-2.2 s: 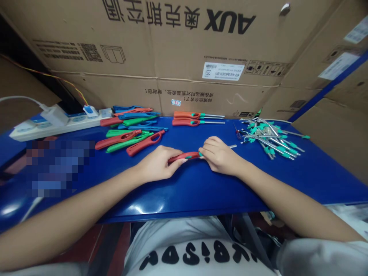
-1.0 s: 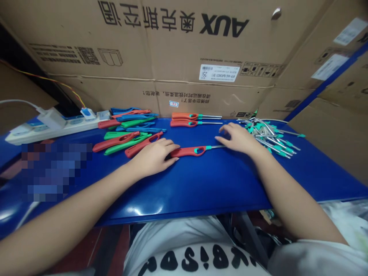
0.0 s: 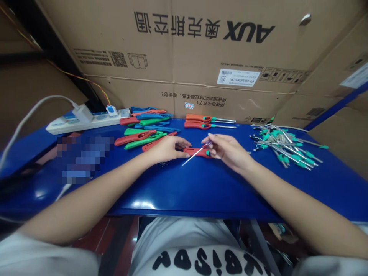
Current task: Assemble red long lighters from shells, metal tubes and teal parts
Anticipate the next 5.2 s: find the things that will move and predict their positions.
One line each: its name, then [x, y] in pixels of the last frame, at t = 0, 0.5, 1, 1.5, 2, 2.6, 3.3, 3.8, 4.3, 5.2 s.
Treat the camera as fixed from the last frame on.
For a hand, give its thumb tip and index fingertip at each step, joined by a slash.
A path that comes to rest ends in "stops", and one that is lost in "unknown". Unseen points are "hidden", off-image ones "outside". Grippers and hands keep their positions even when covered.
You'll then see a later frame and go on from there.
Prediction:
red long lighter: [202, 153] [200, 152] [203, 152] [208, 153] [215, 159] [215, 159] [215, 159] [215, 159] [215, 159] [205, 162]
small red-handled screwdriver: [200, 150] [183, 154] [183, 155] [213, 143] [219, 137] [219, 138] [219, 140] [221, 140] [225, 140] [212, 144]
left hand: [191, 157]/[191, 148] [189, 157]/[190, 147] [187, 157]/[189, 146] [193, 161]/[193, 151] [203, 157]/[200, 153] [201, 155]/[199, 154] [202, 157]/[201, 156] [202, 158]/[201, 157] [205, 166]/[205, 166] [197, 168]/[201, 159]
right hand: [208, 134]/[204, 141] [187, 154]/[183, 153] [186, 156]/[182, 155] [224, 125]/[219, 136] [229, 125]/[224, 131] [232, 123]/[226, 131] [229, 123]/[225, 133] [229, 120]/[224, 134] [211, 137]/[214, 127] [203, 147]/[201, 128]

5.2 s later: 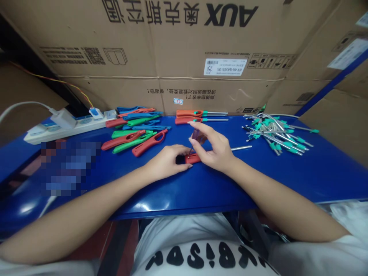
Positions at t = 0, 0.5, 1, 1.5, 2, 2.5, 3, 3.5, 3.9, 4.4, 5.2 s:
small red-handled screwdriver: [194, 141] [193, 143] [192, 142] [195, 142] [194, 140] [192, 141] [191, 142] [202, 142] [199, 142] [200, 139] [196, 141]
right hand: [193, 143]/[188, 124] [193, 144]/[185, 128] [192, 142]/[183, 127] [189, 143]/[184, 129] [191, 140]/[186, 128] [193, 137]/[185, 127] [192, 138]/[183, 129] [190, 139]/[188, 131] [191, 136]/[190, 134] [190, 140]/[187, 132] [188, 143]/[184, 135]

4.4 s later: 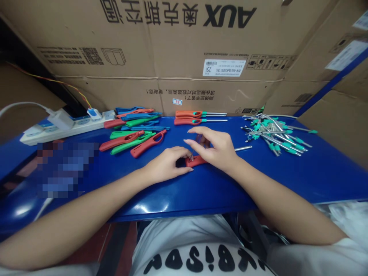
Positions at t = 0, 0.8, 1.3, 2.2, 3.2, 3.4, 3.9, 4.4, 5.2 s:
red long lighter: [200, 159] [199, 160] [199, 160] [198, 161] [203, 160] [203, 158] [200, 133] [195, 119] [194, 119]
small red-handled screwdriver: [198, 140] [195, 142] [196, 143] [190, 145] [198, 142] [239, 114] [250, 126] [241, 134] [245, 133]
left hand: [191, 170]/[192, 162] [191, 169]/[191, 162] [191, 169]/[191, 162] [191, 168]/[190, 163] [189, 166]/[190, 163] [180, 164]/[183, 160] [185, 136]/[190, 131] [185, 119]/[188, 118] [185, 121]/[185, 119]
right hand: [189, 141]/[186, 133] [187, 144]/[183, 136] [187, 144]/[184, 138] [187, 146]/[180, 140] [191, 139]/[183, 135] [227, 115]/[222, 111] [244, 125]/[239, 125] [238, 140]/[235, 137] [241, 139]/[241, 138]

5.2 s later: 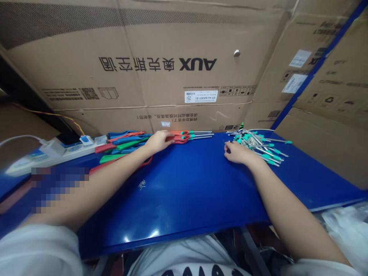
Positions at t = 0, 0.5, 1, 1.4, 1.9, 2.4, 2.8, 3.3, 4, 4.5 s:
red lighter shell half: [145, 162] [145, 162] hidden hidden hidden [138, 167] [139, 166] [164, 166] [180, 173] [186, 185]
red lighter shell half: hidden hidden hidden hidden hidden [139, 169] [141, 168] [165, 168] [179, 170] [177, 170]
left hand: [174, 140]/[175, 138] [172, 140]/[173, 138] [174, 143]/[175, 135] [176, 142]/[174, 135] [178, 142]/[177, 135] [149, 160]/[141, 156] [139, 171]/[140, 163] [158, 174]/[163, 166] [173, 177]/[175, 166] [175, 176]/[176, 165]
right hand: [227, 154]/[226, 153] [226, 154]/[226, 153] [226, 154]/[226, 153] [226, 154]/[226, 153] [226, 154]/[225, 153] [216, 144]/[215, 145] [204, 151]/[202, 153] [189, 166]/[185, 159] [192, 175]/[197, 171] [194, 177]/[197, 178]

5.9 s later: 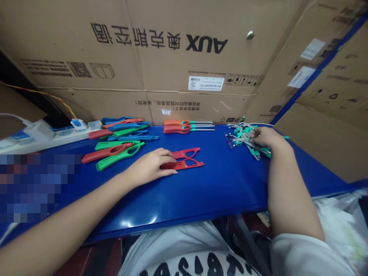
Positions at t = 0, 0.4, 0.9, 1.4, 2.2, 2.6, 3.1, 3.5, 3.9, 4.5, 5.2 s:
metal tube with teal tip and wires: [249, 134] [214, 127] [189, 147] [192, 160] [196, 163] stops
left hand: [177, 172]/[178, 165] [173, 172]/[173, 163] [172, 157]/[171, 145] [174, 154]/[174, 151] [173, 161]/[178, 160] [174, 163]/[179, 163] [173, 163]/[179, 162] [173, 163]/[179, 162] [174, 163]/[178, 163] [176, 162]/[179, 163] [176, 171]/[177, 163]

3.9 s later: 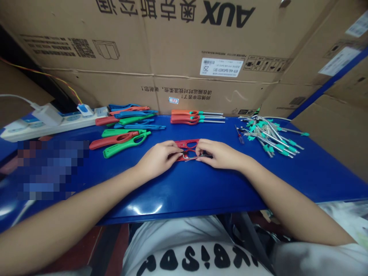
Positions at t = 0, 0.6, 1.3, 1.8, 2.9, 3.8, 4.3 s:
left hand: [181, 154]/[185, 154] [182, 154]/[186, 154] [182, 163]/[183, 155] [181, 160]/[186, 151] [183, 157]/[190, 152] [182, 162]/[191, 156] [182, 161]/[188, 157]

